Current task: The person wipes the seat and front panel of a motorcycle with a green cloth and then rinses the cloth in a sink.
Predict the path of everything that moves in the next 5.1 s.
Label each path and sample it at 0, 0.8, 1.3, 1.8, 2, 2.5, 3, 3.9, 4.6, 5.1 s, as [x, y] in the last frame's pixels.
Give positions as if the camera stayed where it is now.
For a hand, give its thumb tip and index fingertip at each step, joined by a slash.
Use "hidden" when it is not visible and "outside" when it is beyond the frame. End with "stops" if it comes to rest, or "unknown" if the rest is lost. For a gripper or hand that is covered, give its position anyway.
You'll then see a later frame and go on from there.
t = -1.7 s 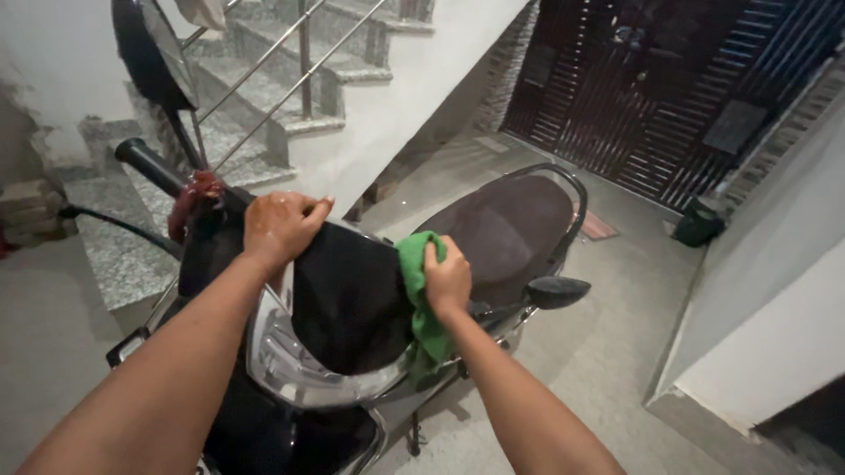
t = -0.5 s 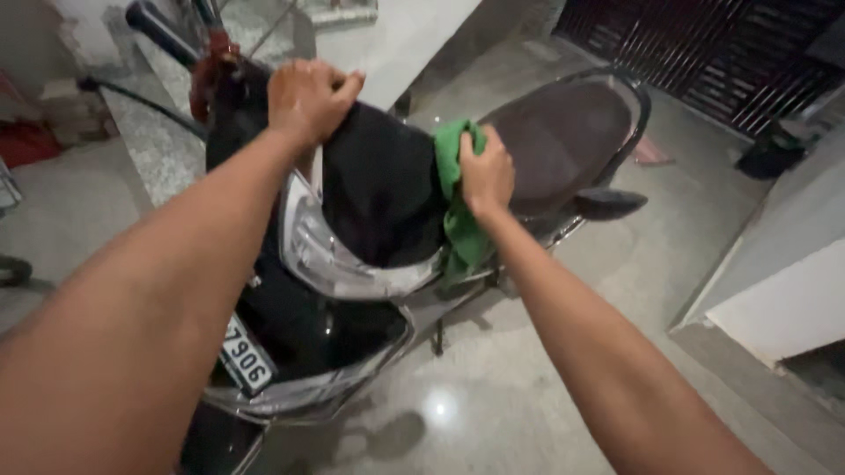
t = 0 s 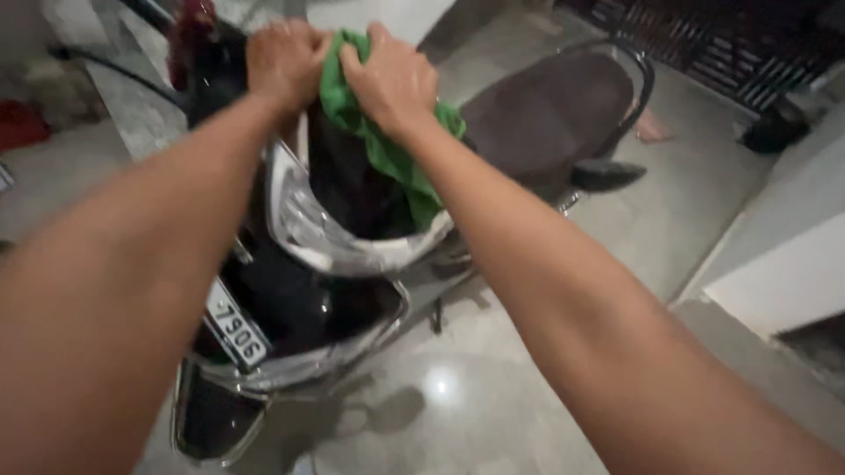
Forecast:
green cloth: [391, 142] [393, 154] [456, 175] [378, 145] [379, 139] [450, 171] [366, 134] [404, 139] [431, 248] [556, 437]
left hand: [338, 35]/[324, 41] [340, 45]/[325, 53] [344, 47]/[331, 54] [320, 19]/[318, 25] [311, 7]/[304, 21] [322, 10]/[311, 28] outside/[295, 2] [312, 12]/[314, 25] [371, 68]/[373, 74] [574, 245]/[559, 244]
right hand: [346, 51]/[373, 47] [361, 63]/[386, 61] [458, 109]/[465, 109] [333, 48]/[360, 52] [330, 53]/[348, 46] [445, 105]/[450, 103] [301, 36]/[321, 26] [379, 128]/[408, 83] [436, 277]/[438, 244] [596, 414]/[599, 379]

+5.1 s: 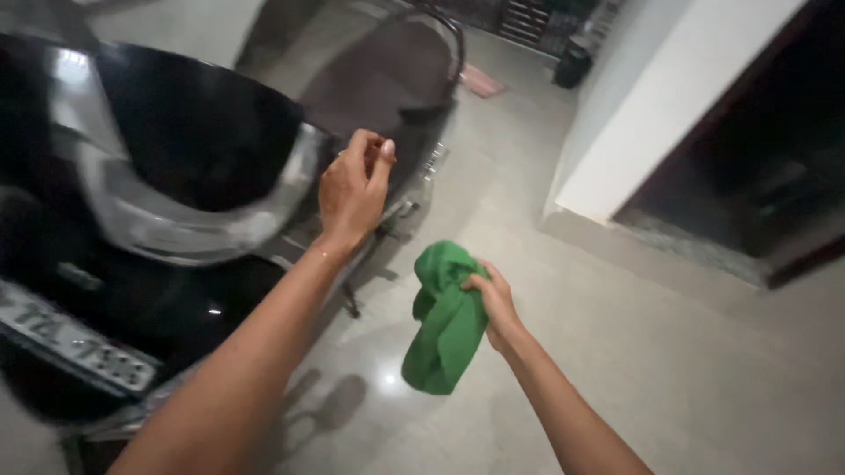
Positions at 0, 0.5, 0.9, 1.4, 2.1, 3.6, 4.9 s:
green cloth: [446, 317] [524, 260] [513, 165] [516, 129] [501, 70] [452, 31] [450, 68]
left hand: [391, 145]/[384, 151] [521, 215]/[490, 207] [495, 136]/[492, 136] [488, 90]/[478, 87] [455, 36]/[447, 40] [442, 21]/[426, 9] [458, 72]/[443, 72]
right hand: [467, 285]/[464, 261] [560, 221]/[551, 205] [542, 125]/[526, 121] [562, 101]/[552, 101] [545, 47]/[541, 47] [453, 38]/[460, 18] [457, 83]/[445, 73]

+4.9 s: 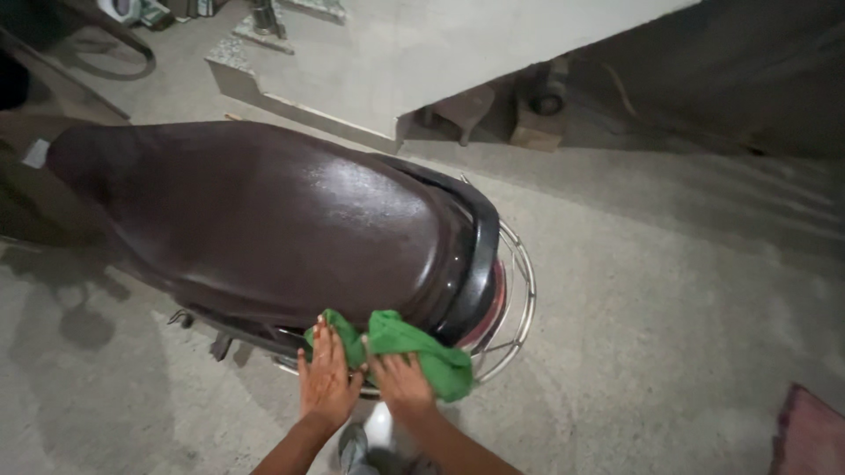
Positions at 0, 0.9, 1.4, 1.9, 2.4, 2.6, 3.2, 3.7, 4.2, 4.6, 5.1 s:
green cloth: [393, 348] [440, 271] [459, 250] [470, 226] [456, 202] [440, 190] [408, 169] [394, 179] [405, 185] [354, 168] [332, 176]
left hand: [362, 366]/[331, 325] [478, 250]/[458, 218] [500, 215]/[464, 191] [498, 209]/[444, 177] [486, 185]/[426, 168] [472, 178]/[412, 163] [432, 157]/[386, 152] [443, 159]/[408, 156] [414, 153]/[403, 144] [356, 134]/[349, 129] [354, 150]/[337, 149]
right hand: [379, 376]/[369, 338] [454, 224]/[471, 185] [441, 203]/[451, 174] [419, 202]/[418, 176] [395, 193]/[385, 164] [388, 191]/[375, 166] [361, 183]/[345, 161] [347, 173]/[346, 172] [373, 190]/[370, 179] [317, 172]/[310, 165] [312, 160]/[305, 167]

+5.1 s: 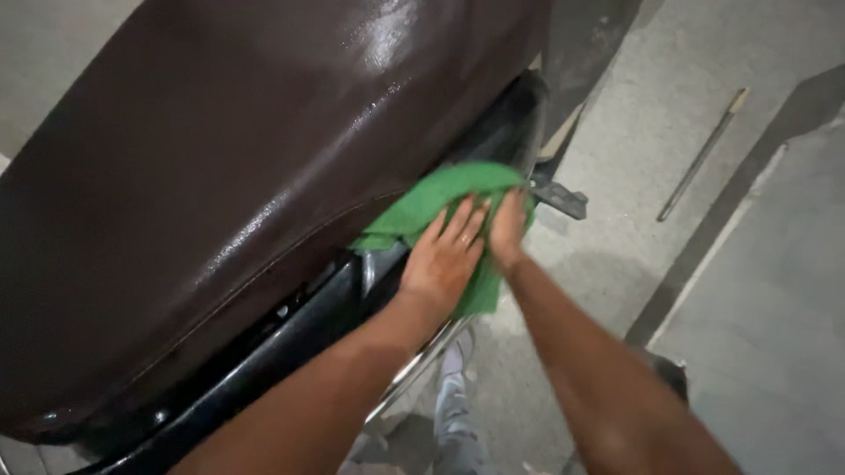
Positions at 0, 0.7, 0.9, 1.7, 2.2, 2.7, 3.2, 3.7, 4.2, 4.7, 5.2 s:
green cloth: [456, 218] [368, 378] [294, 433] [367, 411] [280, 451] [279, 454] [344, 412] [218, 386] [412, 350] [488, 319] [402, 339]
left hand: [464, 262]/[479, 230] outside/[331, 432] outside outside outside outside outside outside [145, 389]/[163, 414] [114, 306]/[129, 337] [74, 239]/[86, 272]
right hand: [512, 190]/[518, 182] [395, 350]/[409, 346] [336, 410]/[338, 406] [401, 393]/[365, 367] [314, 417]/[276, 416] [284, 462]/[336, 427] [376, 404]/[381, 380] [210, 382]/[258, 293] [389, 332]/[401, 276] [461, 232]/[519, 199] [352, 208]/[424, 178]

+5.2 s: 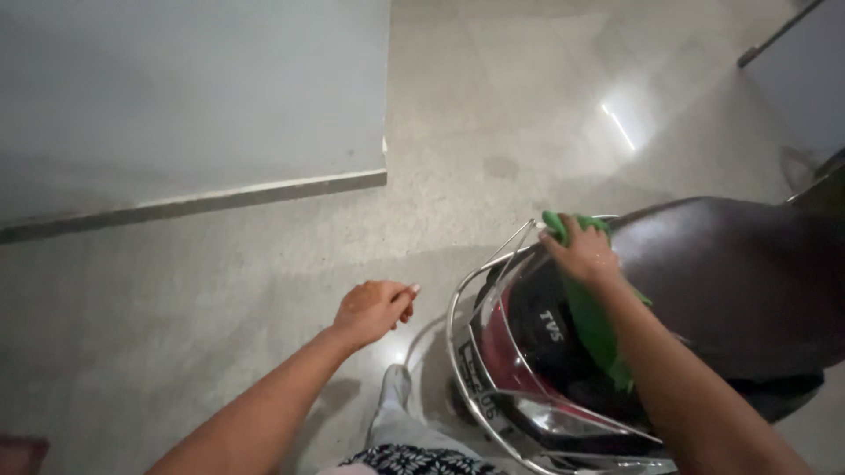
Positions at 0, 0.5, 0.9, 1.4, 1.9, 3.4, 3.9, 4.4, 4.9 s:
green cloth: [594, 301] [536, 311] [538, 241] [468, 300] [378, 285] [441, 185] [441, 210] [464, 140] outside
left hand: [415, 287]/[405, 315] [372, 257]/[362, 283] [354, 183]/[343, 212] [276, 162]/[266, 190] [233, 113]/[225, 141] outside outside outside outside
right hand: [539, 234]/[564, 210] [500, 260]/[530, 249] [502, 209]/[531, 172] [467, 250]/[514, 239] [381, 222]/[425, 204] [486, 167]/[535, 184] [503, 193]/[529, 230] [510, 118]/[548, 111] outside

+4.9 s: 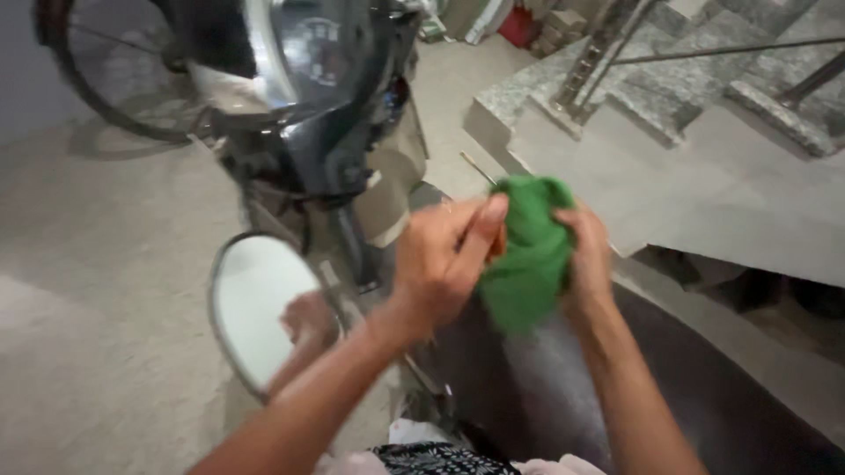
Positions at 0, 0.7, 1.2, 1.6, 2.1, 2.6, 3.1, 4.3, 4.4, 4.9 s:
green cloth: [528, 251] [308, 370] [307, 374] [319, 443] [286, 471] outside [64, 167] [150, 10] [156, 7] [221, 16]
left hand: [492, 209]/[490, 241] [255, 182]/[284, 186] [199, 169]/[296, 166] [175, 159]/[296, 179] [188, 165]/[290, 184] outside/[29, 267] outside/[8, 72] outside outside outside
right hand: [566, 217]/[554, 204] [296, 422]/[285, 369] [261, 298]/[236, 248] [344, 417]/[298, 404] [279, 403]/[206, 408] outside [126, 80]/[86, 39] outside outside outside

